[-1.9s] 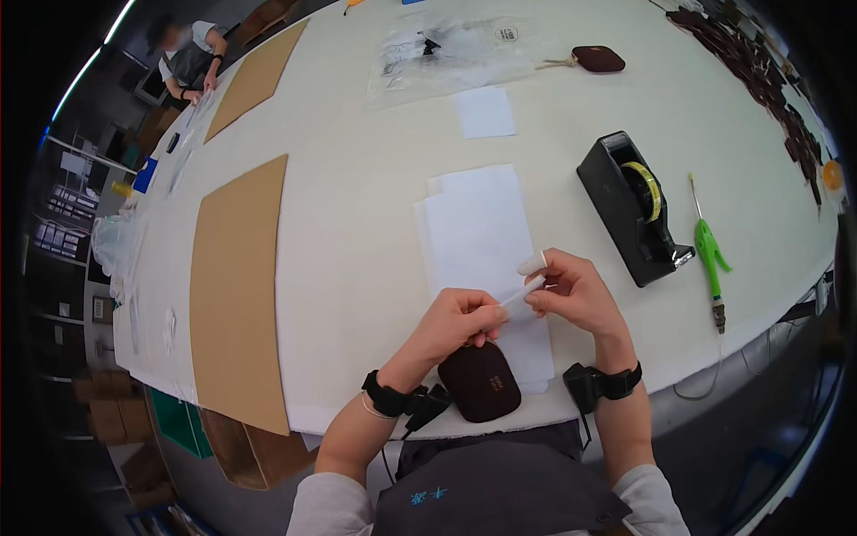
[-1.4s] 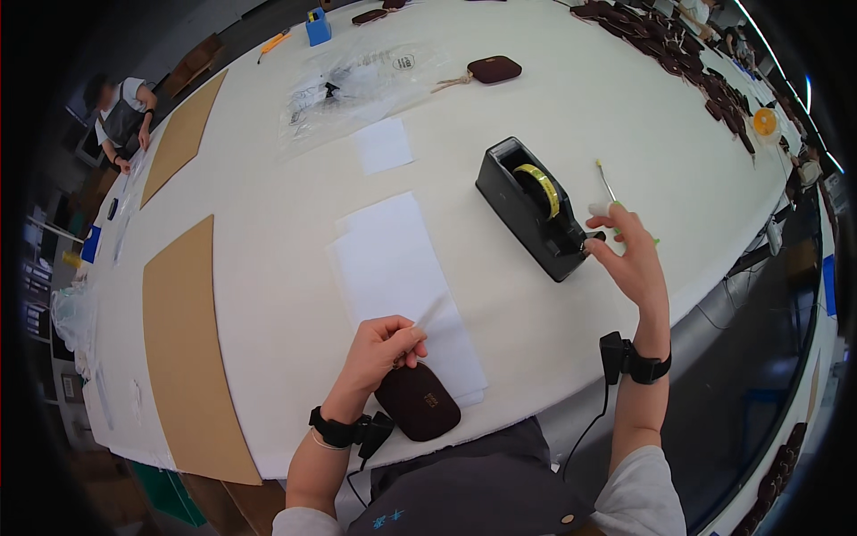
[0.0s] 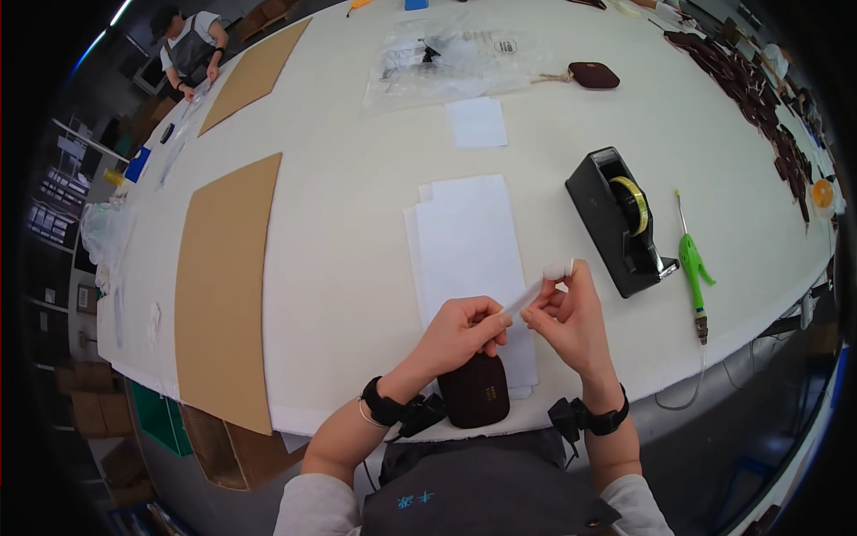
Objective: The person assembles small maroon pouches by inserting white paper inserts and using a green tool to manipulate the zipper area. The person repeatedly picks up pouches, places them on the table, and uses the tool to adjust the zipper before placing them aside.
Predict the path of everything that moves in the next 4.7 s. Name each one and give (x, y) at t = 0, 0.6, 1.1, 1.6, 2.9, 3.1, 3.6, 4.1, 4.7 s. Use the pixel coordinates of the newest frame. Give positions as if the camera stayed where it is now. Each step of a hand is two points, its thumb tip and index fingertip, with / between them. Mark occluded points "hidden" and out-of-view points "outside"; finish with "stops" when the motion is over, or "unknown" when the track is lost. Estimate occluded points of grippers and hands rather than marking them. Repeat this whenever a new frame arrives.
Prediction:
maroon zip pouch: (474, 389) (475, 397) (474, 404) (482, 403) (462, 340) (455, 333) (395, 311) (255, 108) (240, 98)
white tissue paper wrap: (524, 299) (525, 301) (525, 309) (528, 307) hidden hidden (427, 225) hidden hidden
left hand: (507, 319)/(506, 329) (502, 316)/(507, 332) (507, 325)/(507, 341) (509, 321)/(511, 339) (437, 277)/(442, 274) (436, 267)/(448, 271) (409, 253)/(417, 261) (380, 96)/(378, 99) (567, 108)/(560, 96)
right hand: (526, 310)/(547, 279) (522, 313)/(538, 272) (521, 314)/(533, 278) (528, 317)/(530, 280) (525, 300)/(527, 269) (517, 302)/(516, 283) (511, 310)/(508, 296) (506, 317)/(509, 314) (497, 329)/(499, 327)

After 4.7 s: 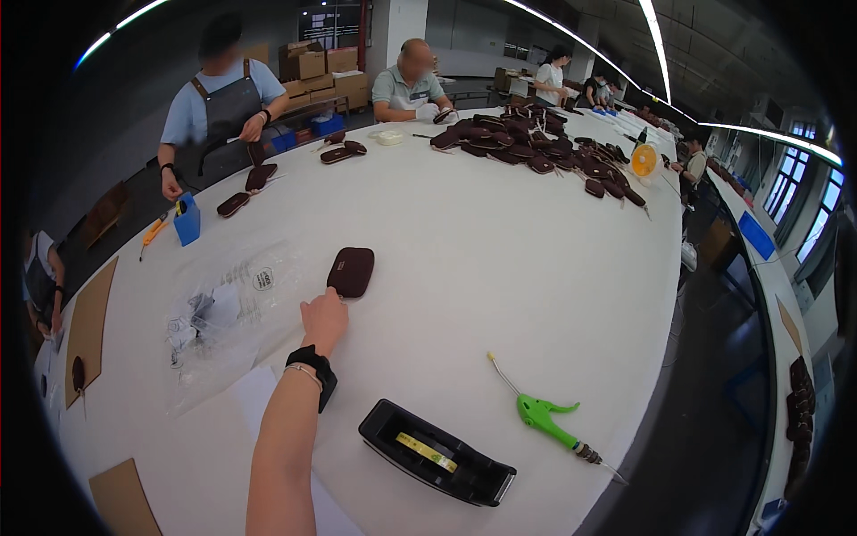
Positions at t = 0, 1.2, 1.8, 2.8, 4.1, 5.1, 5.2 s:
maroon zip pouch: (351, 272) outside outside outside outside outside outside
green air blow gun: (542, 418) (522, 403) outside outside outside outside outside
left hand: (345, 312)/(334, 301) (337, 519)/(339, 524) outside outside outside outside outside
right hand: outside (532, 416)/(534, 395) outside outside outside outside outside

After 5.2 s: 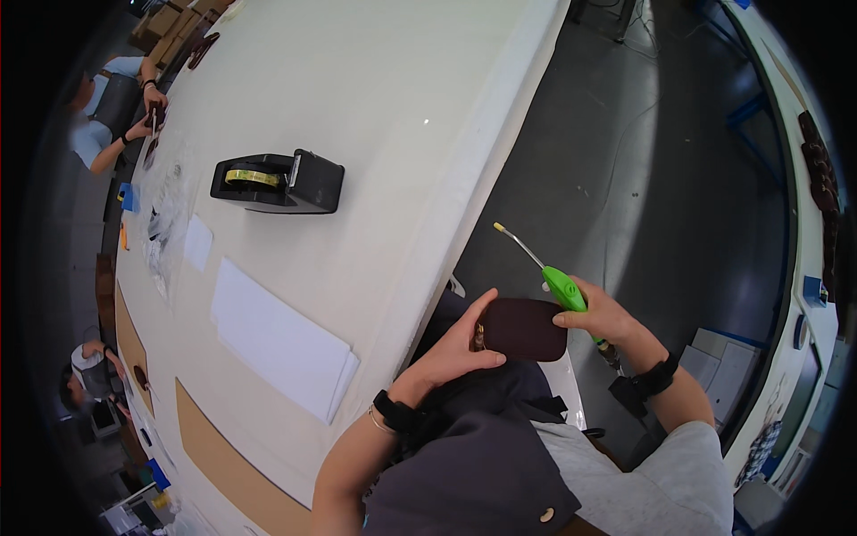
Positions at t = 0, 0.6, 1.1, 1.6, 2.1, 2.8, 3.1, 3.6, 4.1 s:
maroon zip pouch: (522, 330) (487, 323) (487, 323) (490, 324) (495, 324) (283, 332) (280, 344) (262, 421) (271, 407)
green air blow gun: (565, 289) (606, 343) (603, 343) (603, 348) (593, 338) (371, 79) (339, 129) stops
left hand: (507, 356)/(496, 289) (485, 335)/(474, 309) (483, 337)/(473, 312) (483, 339)/(476, 313) (486, 339)/(478, 314) (293, 370)/(287, 345) (302, 389)/(285, 372) (259, 449)/(251, 419) (253, 383)/(259, 387)
right hand: (554, 320)/(549, 291) (616, 364)/(611, 342) (614, 366)/(606, 343) (616, 368)/(610, 347) (604, 360)/(597, 335) (380, 92)/(378, 59) (366, 96)/(353, 74) (233, 291)/(224, 291) (222, 232)/(221, 228)

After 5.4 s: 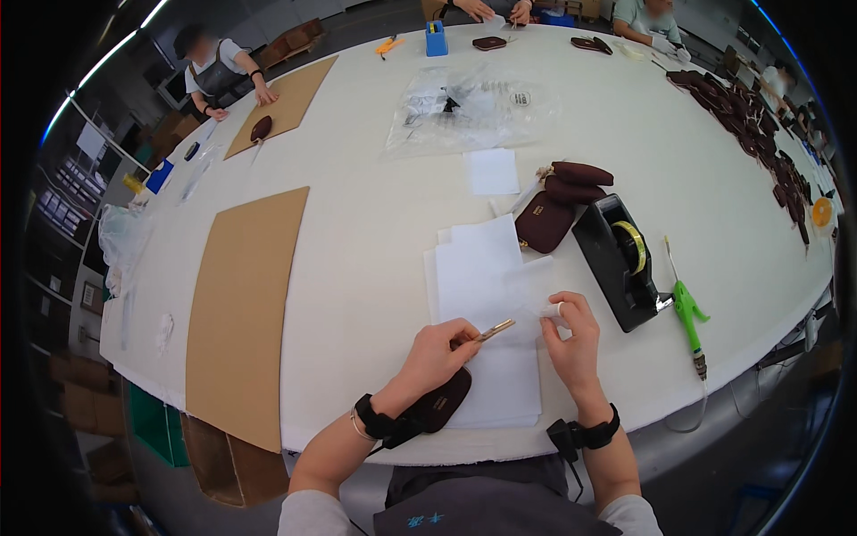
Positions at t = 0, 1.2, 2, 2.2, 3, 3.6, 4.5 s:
white tissue paper wrap: (529, 292) (505, 349) (498, 356) (498, 350) (497, 340) (493, 346) (502, 349)
left hand: (478, 345)/(475, 341) (479, 345)/(478, 349) (478, 347)/(475, 354) (479, 348)/(474, 355) (482, 369)/(487, 360) (493, 374)/(489, 358) (494, 373)/(492, 355)
right hand: (548, 319)/(555, 317) (531, 359)/(513, 338) (526, 362)/(505, 347) (519, 366)/(514, 357) (519, 345)/(520, 339) (510, 349)/(515, 342) (510, 352)/(515, 349)

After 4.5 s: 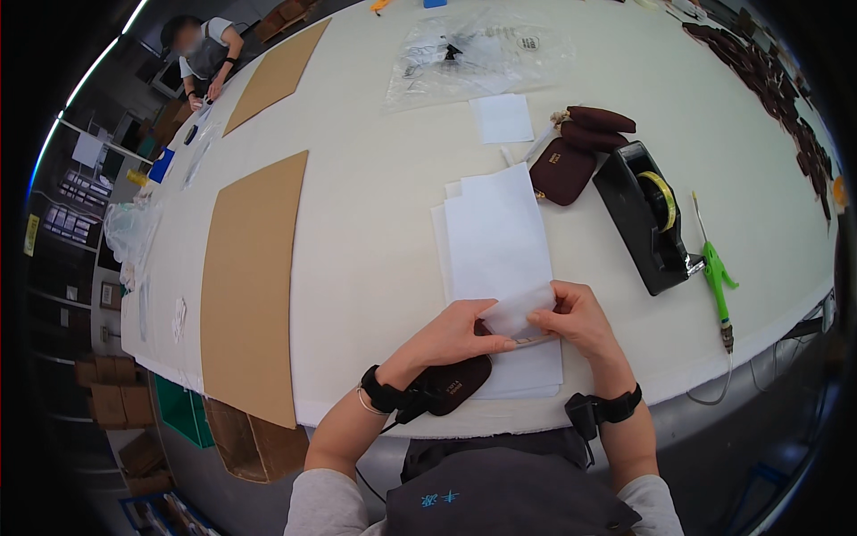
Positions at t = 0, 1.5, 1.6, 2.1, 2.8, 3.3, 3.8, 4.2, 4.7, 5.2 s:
maroon zip pouch: (454, 382) (453, 381) (453, 381) (454, 387) (456, 383) (456, 383) (456, 382) (458, 387) (473, 399) (474, 400)
white tissue paper wrap: (520, 312) (518, 308) (517, 307) (514, 312) (514, 308) (516, 312) (527, 335) (518, 331) (529, 332) (534, 323)
left hand: (511, 338)/(510, 318) (508, 326)/(497, 333) (509, 327)/(497, 335) (507, 362)/(510, 313) (502, 335)/(508, 306) (501, 335)/(506, 326) (498, 331)/(501, 335) (506, 332)/(507, 327) (508, 343)/(520, 339) (516, 342)/(519, 339)
right hand: (529, 315)/(534, 312) (545, 302)/(549, 302) (544, 302)/(548, 301) (528, 326)/(525, 318) (522, 335)/(520, 321) (522, 330)/(522, 325) (538, 337)/(532, 332) (535, 343)/(530, 332) (542, 344)/(540, 335) (546, 336)/(547, 334)

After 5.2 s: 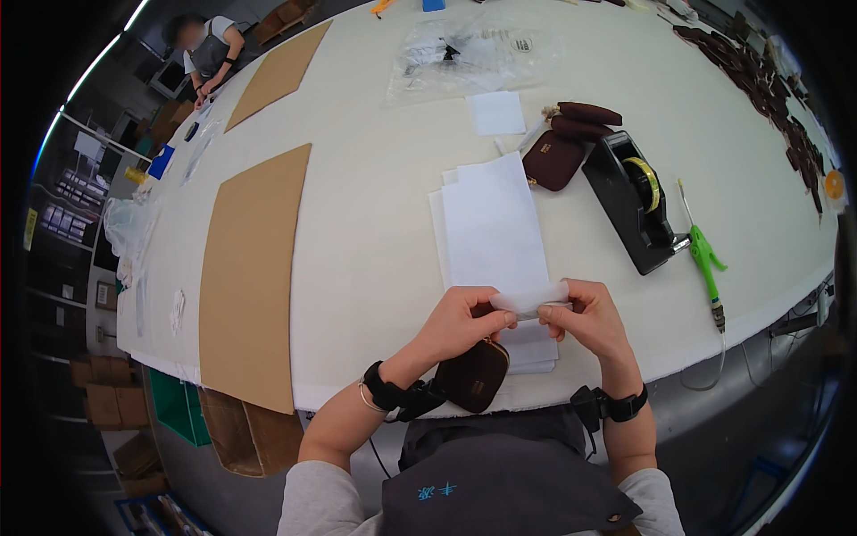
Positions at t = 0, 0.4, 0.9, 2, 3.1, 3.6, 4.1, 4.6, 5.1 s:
maroon zip pouch: (473, 375) (469, 380) (471, 379) (478, 382) (481, 393) (484, 383) (489, 360) (459, 359) (471, 368)
white tissue paper wrap: (529, 299) (531, 314) (529, 330) (527, 326) (545, 326) (536, 322) (486, 293) (515, 288) (540, 285)
left hand: (512, 317)/(515, 316) (509, 321)/(514, 323) (509, 324)/(511, 331) (505, 312)/(502, 327) (524, 340)/(515, 350) (521, 336)/(513, 332) (485, 325)/(493, 332) (504, 313)/(513, 324) (525, 311)/(520, 318)
right hand: (541, 311)/(541, 310) (545, 321)/(542, 319) (559, 324)/(547, 325) (551, 327)/(556, 317) (570, 319)/(565, 302) (550, 326)/(546, 316) (676, 240)/(681, 218) (680, 257)/(692, 245) (575, 311)/(595, 287)

